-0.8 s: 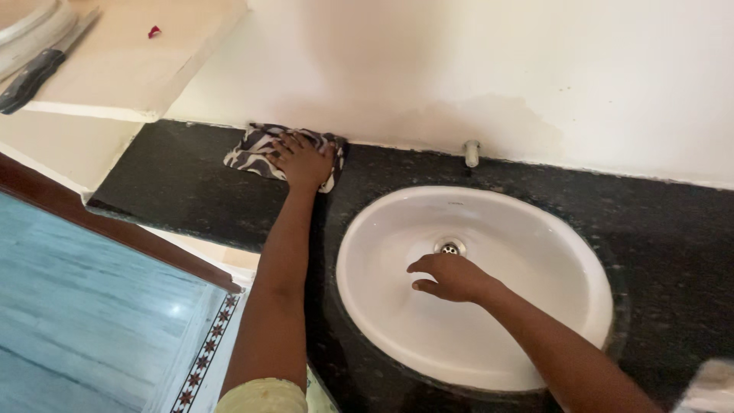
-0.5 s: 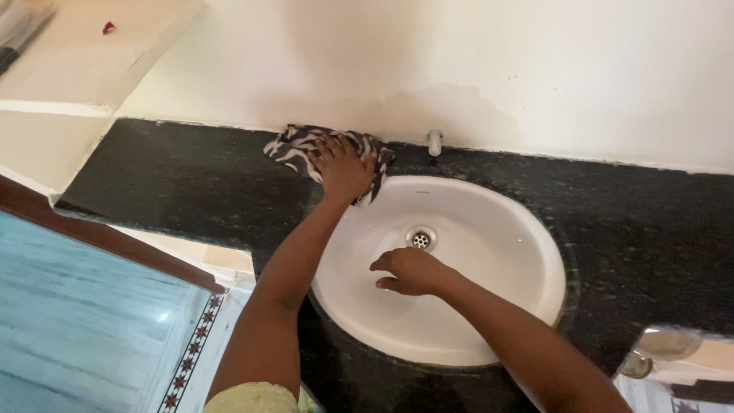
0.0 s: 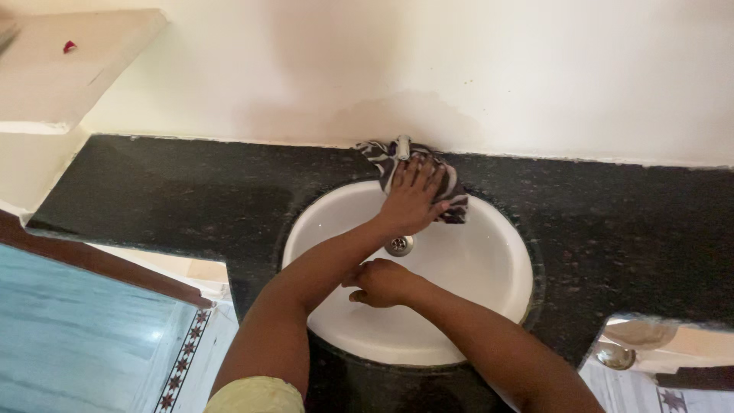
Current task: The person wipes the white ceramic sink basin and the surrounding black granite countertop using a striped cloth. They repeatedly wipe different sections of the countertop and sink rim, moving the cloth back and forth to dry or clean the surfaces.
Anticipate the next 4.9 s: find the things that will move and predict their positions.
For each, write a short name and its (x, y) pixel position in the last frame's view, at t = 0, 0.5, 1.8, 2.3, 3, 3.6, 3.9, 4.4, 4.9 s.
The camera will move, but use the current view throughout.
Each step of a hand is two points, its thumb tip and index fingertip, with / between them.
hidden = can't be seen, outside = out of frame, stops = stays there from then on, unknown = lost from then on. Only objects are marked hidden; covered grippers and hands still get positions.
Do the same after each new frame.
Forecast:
black and white striped cloth: (415, 178) (518, 202) (257, 222) (284, 339) (278, 194) (368, 166) (401, 169) (487, 189) (554, 254)
left hand: (446, 203)/(440, 164) (540, 244)/(563, 202) (298, 237)/(283, 197) (320, 356)/(276, 311) (318, 205)/(289, 168) (375, 180)/(395, 162) (410, 181)/(430, 170) (486, 208)/(518, 200) (523, 302)/(571, 289)
right hand: (354, 302)/(348, 288) (362, 280)/(366, 263) (378, 279)/(371, 264) (378, 277)/(371, 263) (372, 286)/(366, 271) (364, 294)/(357, 278) (361, 298)/(353, 281) (352, 298)/(352, 281) (350, 289)/(355, 268)

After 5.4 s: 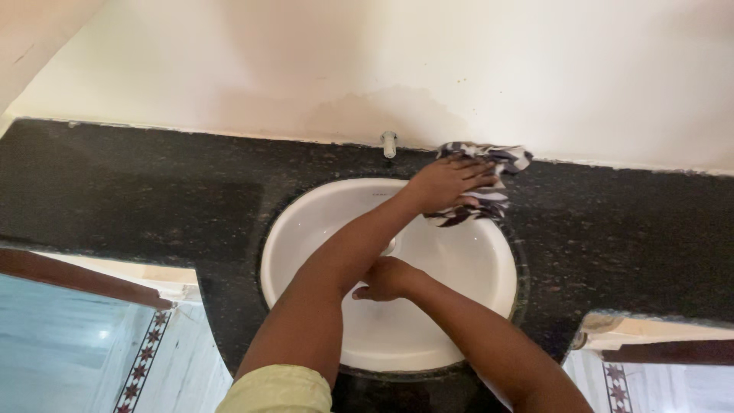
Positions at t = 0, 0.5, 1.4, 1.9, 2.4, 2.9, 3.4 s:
black and white striped cloth: (476, 181) (400, 173) (223, 238) (275, 352) (204, 214) (286, 180) (166, 161)
left hand: (478, 207)/(497, 181) (396, 192)/(414, 163) (277, 254)/(234, 211) (306, 368)/(244, 329) (249, 196)/(192, 182) (327, 193)/(317, 156) (207, 159)/(192, 135)
right hand: (354, 300)/(344, 276) (356, 296)/(345, 276) (369, 284)/(359, 266) (369, 283)/(360, 265) (366, 290)/(356, 272) (368, 284)/(361, 268) (373, 278)/(370, 263)

